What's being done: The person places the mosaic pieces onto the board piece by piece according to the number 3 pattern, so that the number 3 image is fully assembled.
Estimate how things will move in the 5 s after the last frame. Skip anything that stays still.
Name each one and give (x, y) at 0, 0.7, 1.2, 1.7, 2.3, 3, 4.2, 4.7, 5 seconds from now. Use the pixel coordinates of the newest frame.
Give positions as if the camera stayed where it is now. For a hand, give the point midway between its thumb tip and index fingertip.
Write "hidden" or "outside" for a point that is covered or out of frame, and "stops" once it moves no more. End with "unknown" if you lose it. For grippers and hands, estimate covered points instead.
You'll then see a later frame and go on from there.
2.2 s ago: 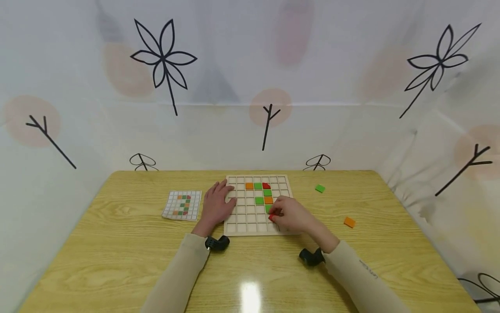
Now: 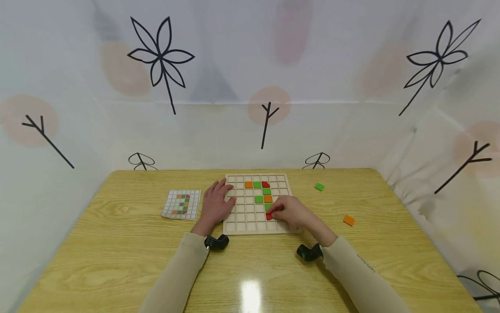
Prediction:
right hand: (277, 215) (278, 213) (289, 204) (309, 190) (326, 185) (328, 187) (327, 189) (327, 187) (323, 187)

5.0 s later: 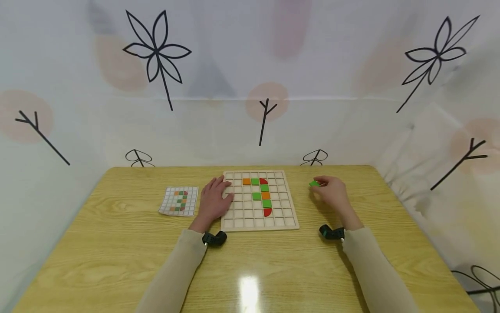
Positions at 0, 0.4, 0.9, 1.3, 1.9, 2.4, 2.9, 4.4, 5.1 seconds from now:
green square mosaic tile: (314, 183) (299, 189) (278, 200) (268, 205) (261, 213) stops
right hand: (321, 184) (305, 189) (285, 201) (273, 209) (267, 215) (265, 215) (265, 215) (276, 204) (323, 199)

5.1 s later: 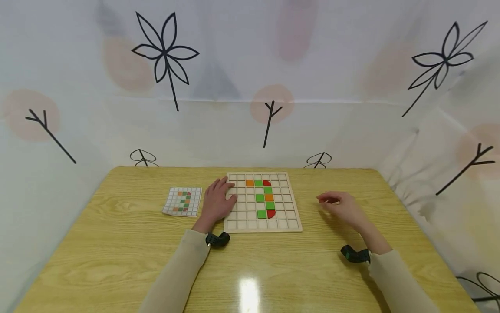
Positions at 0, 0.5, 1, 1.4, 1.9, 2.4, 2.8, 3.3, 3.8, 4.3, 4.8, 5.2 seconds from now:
orange square mosaic tile: (350, 220) (350, 220) (349, 219) (350, 221) (347, 219) (345, 218) (344, 217) (345, 217) (345, 214) (344, 212) (331, 210) (313, 213)
right hand: (327, 202) (351, 209) (353, 215) (353, 219) (351, 220) (350, 219) (351, 219) (351, 220) (351, 218) (350, 215) (337, 213) (320, 216)

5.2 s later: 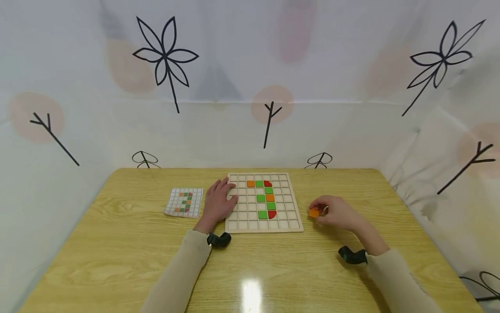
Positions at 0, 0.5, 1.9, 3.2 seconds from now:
orange square mosaic tile: (313, 213) (294, 212) (256, 215) (254, 215)
right hand: (321, 215) (300, 215) (261, 217) (258, 217)

